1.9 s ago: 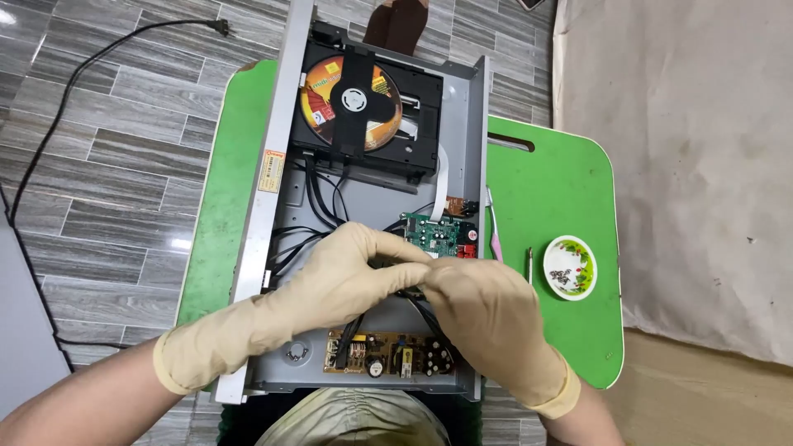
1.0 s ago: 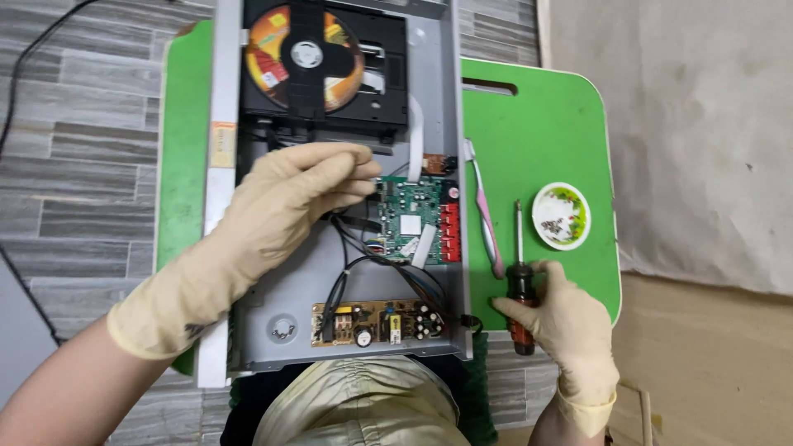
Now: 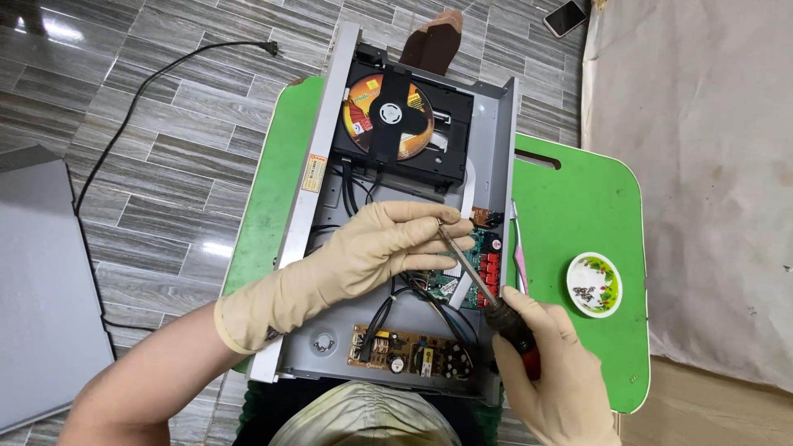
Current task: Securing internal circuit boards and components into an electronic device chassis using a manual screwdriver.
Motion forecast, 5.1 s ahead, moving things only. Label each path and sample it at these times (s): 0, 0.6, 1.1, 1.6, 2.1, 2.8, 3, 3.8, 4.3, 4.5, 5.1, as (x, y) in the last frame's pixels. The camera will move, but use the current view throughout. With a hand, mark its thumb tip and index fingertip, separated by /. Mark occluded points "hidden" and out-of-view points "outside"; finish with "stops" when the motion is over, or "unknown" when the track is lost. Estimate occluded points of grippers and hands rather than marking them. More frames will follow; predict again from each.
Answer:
orange and black screwdriver: (499, 315) (496, 322) (495, 323) (537, 308) (586, 308) (564, 257) (557, 249) (569, 245) (543, 232) (545, 233) (548, 239)
small metal screw: (441, 227) (450, 230) (479, 234) (504, 205) (529, 203) (471, 203) (468, 200) (474, 200) (455, 194) (455, 194) (459, 199)
left hand: (434, 227)/(461, 217) (446, 236)/(469, 228) (479, 264)/(508, 237) (531, 263)/(545, 248) (538, 319)/(552, 261) (446, 250)/(427, 217) (448, 249)/(428, 215) (422, 189)/(418, 172) (421, 194)/(414, 186) (417, 194)/(416, 180) (410, 208)/(411, 191)
right hand: (503, 348)/(507, 290) (498, 347)/(496, 302) (490, 343)/(493, 314) (530, 377)/(592, 335) (613, 376)/(642, 356) (612, 289)/(629, 275) (602, 276)/(618, 262) (610, 270)/(628, 253) (581, 247)/(599, 240) (586, 252)/(602, 238) (594, 258)/(608, 244)

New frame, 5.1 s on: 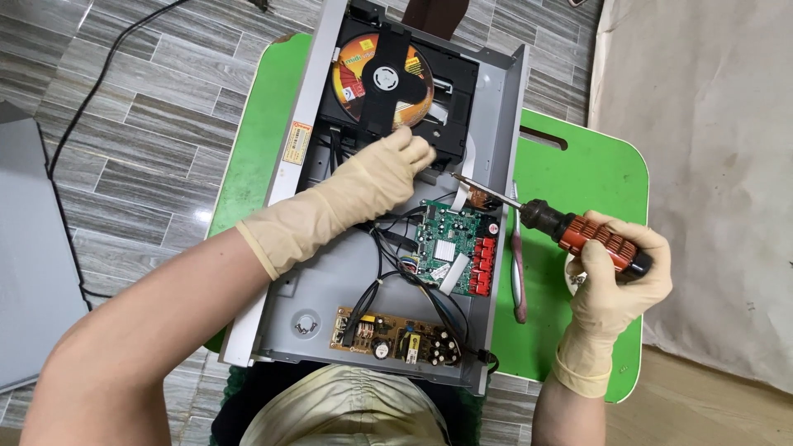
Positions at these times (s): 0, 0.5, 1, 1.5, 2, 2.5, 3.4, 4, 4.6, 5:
orange and black screwdriver: (549, 222) (543, 217) (532, 206) (515, 188) (509, 152) (492, 122) (504, 123) (510, 127) (527, 124) (527, 127)
small metal screw: (455, 175) (451, 172) (443, 165) (432, 163) (427, 163) (433, 165) (445, 167) (449, 168) (453, 162) (444, 164)
left hand: (402, 182)/(405, 164) (390, 195)/(392, 197) (400, 186)/(405, 183) (401, 185)/(406, 184) (402, 185)/(409, 184) (395, 184)/(404, 179) (406, 183)/(435, 164) (408, 187)/(432, 168) (394, 190)/(408, 173) (388, 181)/(405, 167)
right hand: (595, 245)/(613, 230) (584, 237)/(604, 225) (569, 220)/(589, 210) (552, 198)/(571, 184) (522, 140)/(550, 113) (493, 99)/(522, 95) (496, 95)/(516, 84) (501, 87)/(535, 92) (537, 79)/(561, 91) (551, 78)/(567, 89)

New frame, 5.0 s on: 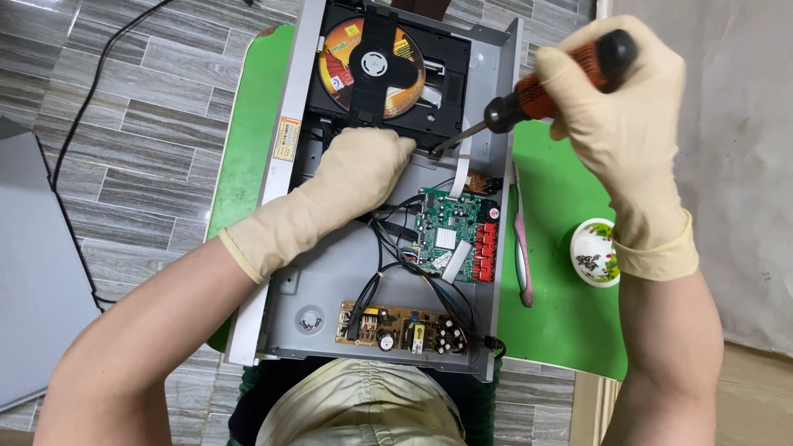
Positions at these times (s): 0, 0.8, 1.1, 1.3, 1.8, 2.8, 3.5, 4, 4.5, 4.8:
orange and black screwdriver: (520, 105) (598, 130) (626, 187) (633, 219) (628, 227) (625, 247) (593, 293) (564, 272) (584, 237) (579, 212)
small metal screw: (436, 150) (444, 159) (451, 184) (447, 211) (451, 215) (450, 223) (446, 214) (455, 215) (483, 178) (473, 159)
left hand: (384, 171)/(401, 156) (446, 172)/(450, 160) (444, 203)/(451, 183) (439, 220)/(450, 202) (444, 225)/(450, 206) (444, 227)/(453, 215) (441, 218)/(451, 204) (448, 227)/(464, 193) (414, 212)/(424, 190) (402, 219)/(388, 197)
right hand: (542, 50)/(560, 61) (724, 63)/(677, 80) outside/(718, 157) outside/(734, 191) outside/(737, 197) (781, 284)/(738, 223) (691, 370)/(691, 306) (650, 305)/(617, 271) (669, 271)/(640, 248) (661, 231)/(637, 218)

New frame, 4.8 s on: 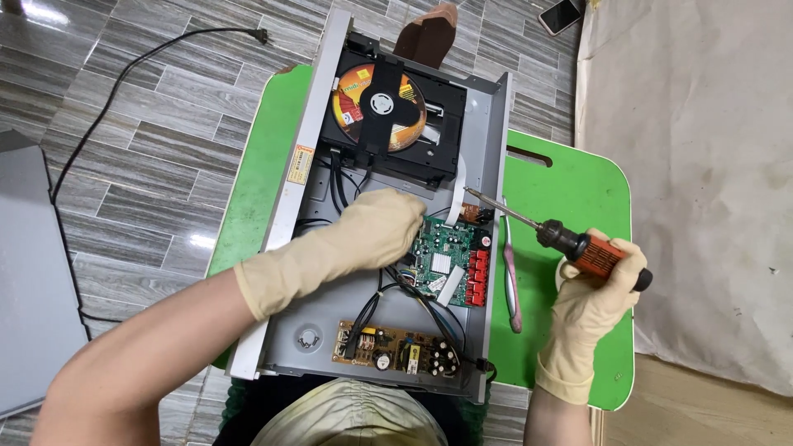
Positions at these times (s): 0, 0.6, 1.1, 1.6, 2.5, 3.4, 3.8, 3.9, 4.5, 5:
orange and black screwdriver: (564, 240) (563, 239) (557, 240) (558, 241) (549, 232) (552, 229) (554, 235) (553, 233) (530, 209) (510, 194)
small metal screw: (468, 190) (471, 190) (465, 193) (467, 193) (457, 190) (457, 186) (459, 190) (459, 190) (439, 185) (430, 185)
left hand: (401, 242)/(388, 222) (423, 161)/(439, 143) (421, 165)/(436, 147) (396, 191)/(397, 192) (398, 195)/(398, 198) (400, 190)/(403, 185) (412, 195)/(411, 196) (411, 195)/(410, 196) (406, 195)/(408, 193) (400, 199)/(405, 196)
right hand: (636, 259)/(615, 247) (644, 258)/(617, 245) (636, 259)/(610, 245) (638, 259)/(613, 247) (623, 240)/(604, 233) (633, 238)/(608, 233) (633, 242)/(610, 235) (632, 241)/(609, 234) (586, 204)/(589, 198) (548, 175)/(559, 174)

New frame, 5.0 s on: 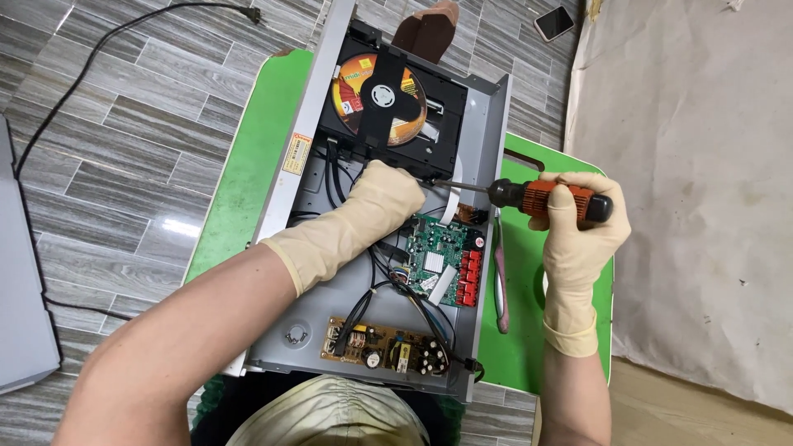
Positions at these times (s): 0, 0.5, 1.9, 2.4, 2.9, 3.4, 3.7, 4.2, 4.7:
orange and black screwdriver: (515, 196) (509, 184) (494, 148) (497, 148) (495, 147) (495, 146) (499, 152) (503, 146) (503, 146)
right hand: (555, 180)/(565, 179) (540, 165)/(550, 161) (499, 128)/(547, 123) (498, 132)/(532, 129) (508, 142)/(532, 126) (501, 129)/(544, 127) (497, 128)/(509, 143) (513, 131)/(517, 74) (511, 120)/(540, 86)

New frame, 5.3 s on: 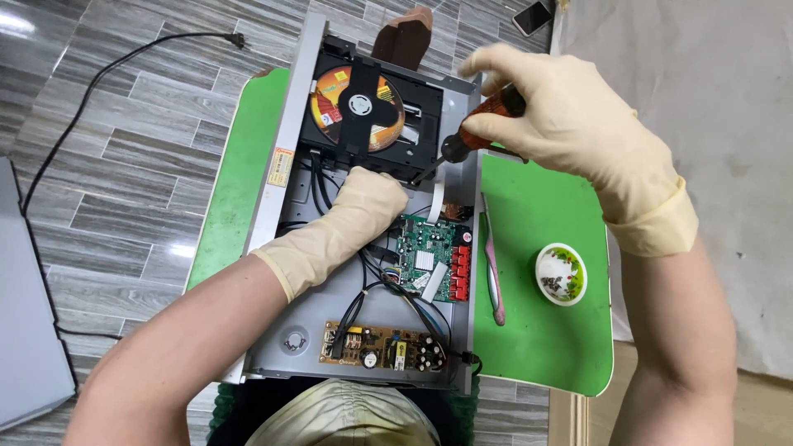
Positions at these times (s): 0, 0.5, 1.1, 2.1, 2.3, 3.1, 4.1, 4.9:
left hand: (376, 200)/(383, 201) (385, 201)/(390, 209) (388, 198)/(392, 206) (389, 199)/(391, 207) (395, 199)/(396, 207) (381, 200)/(386, 210) (381, 211)/(410, 185) (381, 219)/(412, 185)
right hand: (476, 130)/(463, 84) (461, 123)/(510, 121) (469, 135)/(491, 115) (493, 151)/(483, 121) (475, 113)/(494, 85) (463, 135)/(452, 129) (464, 142)/(478, 130) (489, 132)/(506, 150)

